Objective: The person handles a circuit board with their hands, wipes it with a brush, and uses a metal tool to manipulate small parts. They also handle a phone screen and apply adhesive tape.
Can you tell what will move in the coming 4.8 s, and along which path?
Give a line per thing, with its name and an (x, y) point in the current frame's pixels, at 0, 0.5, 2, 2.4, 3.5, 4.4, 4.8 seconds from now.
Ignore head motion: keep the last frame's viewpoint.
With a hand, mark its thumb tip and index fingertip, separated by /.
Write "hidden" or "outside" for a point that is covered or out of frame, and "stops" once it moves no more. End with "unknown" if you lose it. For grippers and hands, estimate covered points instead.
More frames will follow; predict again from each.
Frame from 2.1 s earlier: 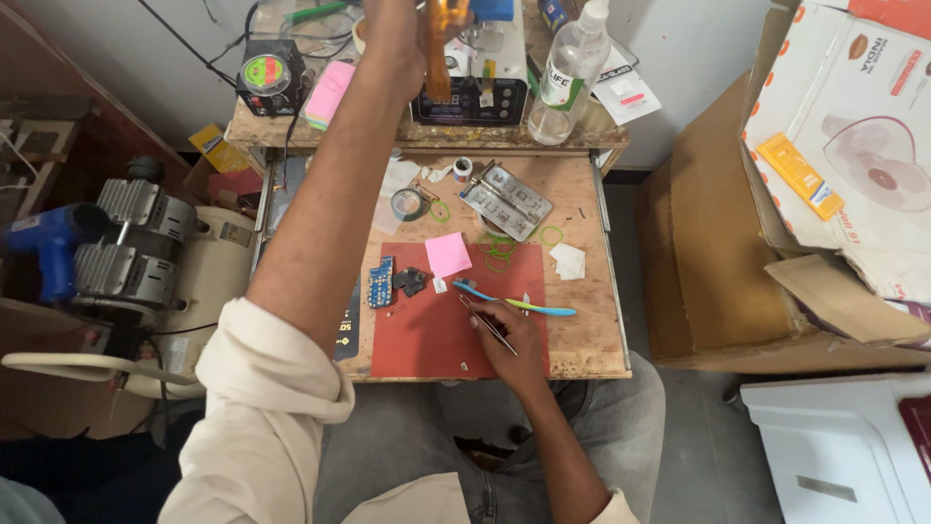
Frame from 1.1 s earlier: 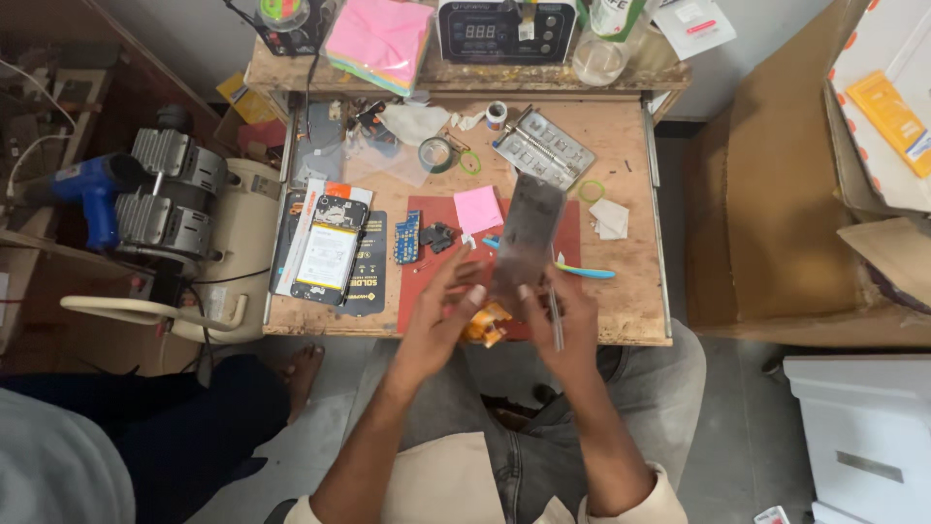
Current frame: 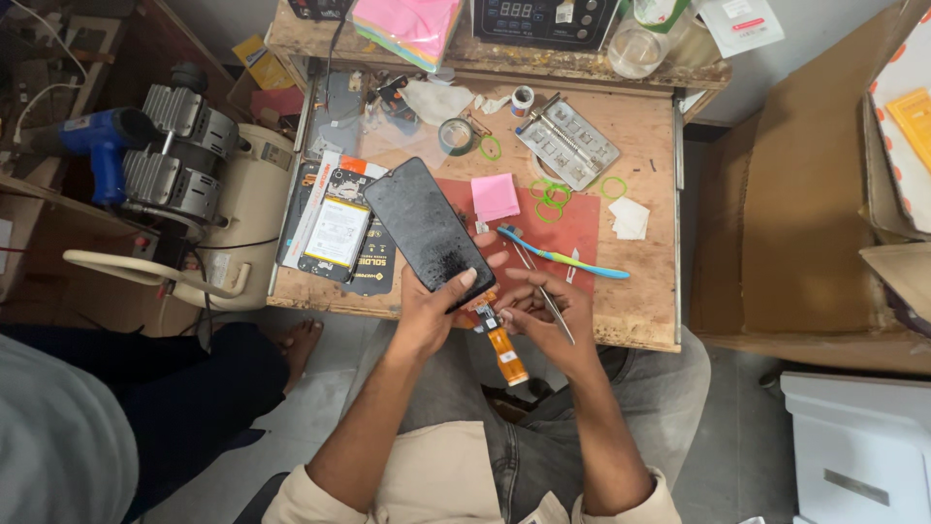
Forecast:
cracked phone screen with orange flex cable: (429, 233) (457, 247) (485, 302) (515, 334) (525, 330) (503, 260) (497, 266)
metal tweezers: (547, 298) (549, 284) (547, 262) stops
left hand: (470, 272)/(464, 228) (454, 269)/(490, 266) (457, 322)/(511, 267) (484, 363)/(538, 300) (517, 369)/(536, 289) (510, 301)/(483, 220) (515, 304)/(479, 226)
right hand: (508, 311)/(511, 271) (533, 291)/(527, 257) (556, 285)/(540, 256) (527, 317)/(548, 258) (535, 319)/(553, 264) (554, 296)/(557, 276) (542, 301)/(548, 285)

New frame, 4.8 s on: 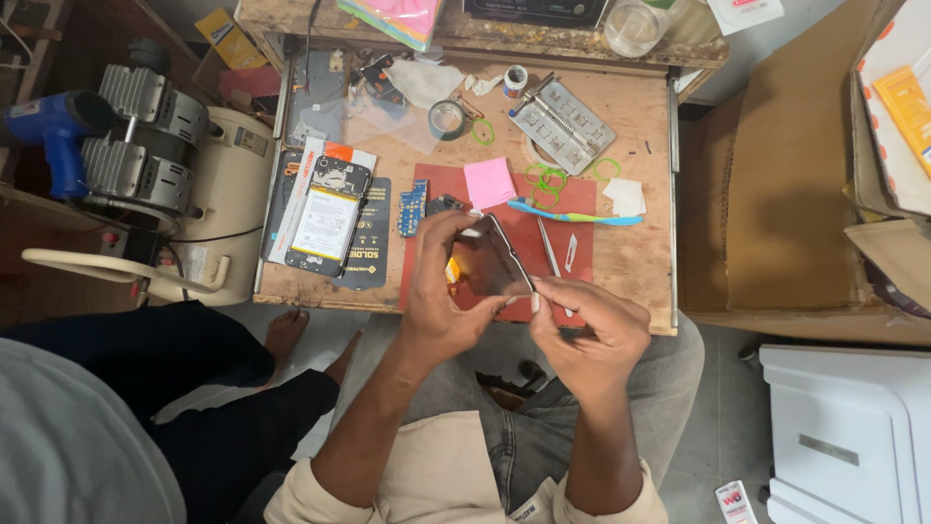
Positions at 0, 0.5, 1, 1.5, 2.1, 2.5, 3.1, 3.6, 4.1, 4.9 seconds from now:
cracked phone screen with orange flex cable: (492, 258) (492, 256) (489, 263) (485, 265) (484, 268) (485, 267) (482, 270) (437, 281) (437, 273) (457, 245)
left hand: (511, 296)/(472, 216) (507, 301)/(482, 213) (503, 301)/(477, 217) (500, 295)/(472, 216) (501, 296)/(472, 219) (500, 297)/(473, 221) (501, 306)/(469, 227) (462, 325)/(404, 231) (427, 297)/(430, 254) (452, 256)/(448, 245)
right hand: (539, 293)/(546, 277) (522, 299)/(525, 279) (517, 297)/(521, 280) (508, 296)/(514, 280) (507, 298)/(513, 279) (508, 298)/(515, 282) (511, 308)/(512, 288) (495, 326)/(515, 267) (467, 311)/(485, 300) (488, 273)/(492, 260)

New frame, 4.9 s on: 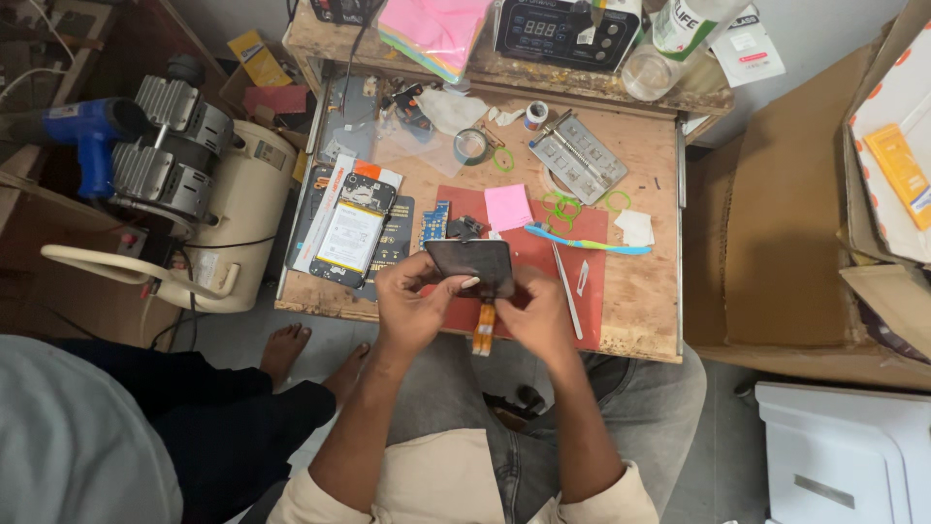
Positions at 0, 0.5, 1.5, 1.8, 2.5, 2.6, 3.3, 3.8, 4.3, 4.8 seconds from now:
cracked phone screen with orange flex cable: (471, 268) (479, 264) (495, 305) (484, 298) (492, 265) (493, 269) (473, 282) (478, 282) stops
clear round plastic spool: hidden hidden hidden hidden (645, 289) (639, 287) (476, 219) (441, 223) (432, 218) (419, 212)
left hand: (469, 277)/(466, 267) (467, 269)/(464, 262) (472, 286)/(471, 293) (461, 277)/(462, 284) (466, 258)/(460, 251) (468, 258)/(462, 251) (476, 261)/(453, 201) (438, 226)/(446, 214) (426, 220)/(434, 211) (413, 215)/(419, 196)
right hand: (498, 297)/(502, 284) (534, 215)/(528, 205) outside outside (677, 278)/(656, 263) (671, 278)/(654, 261) (493, 227)/(494, 206) (518, 255)/(515, 242) (514, 286)/(513, 270) (523, 288)/(524, 274)

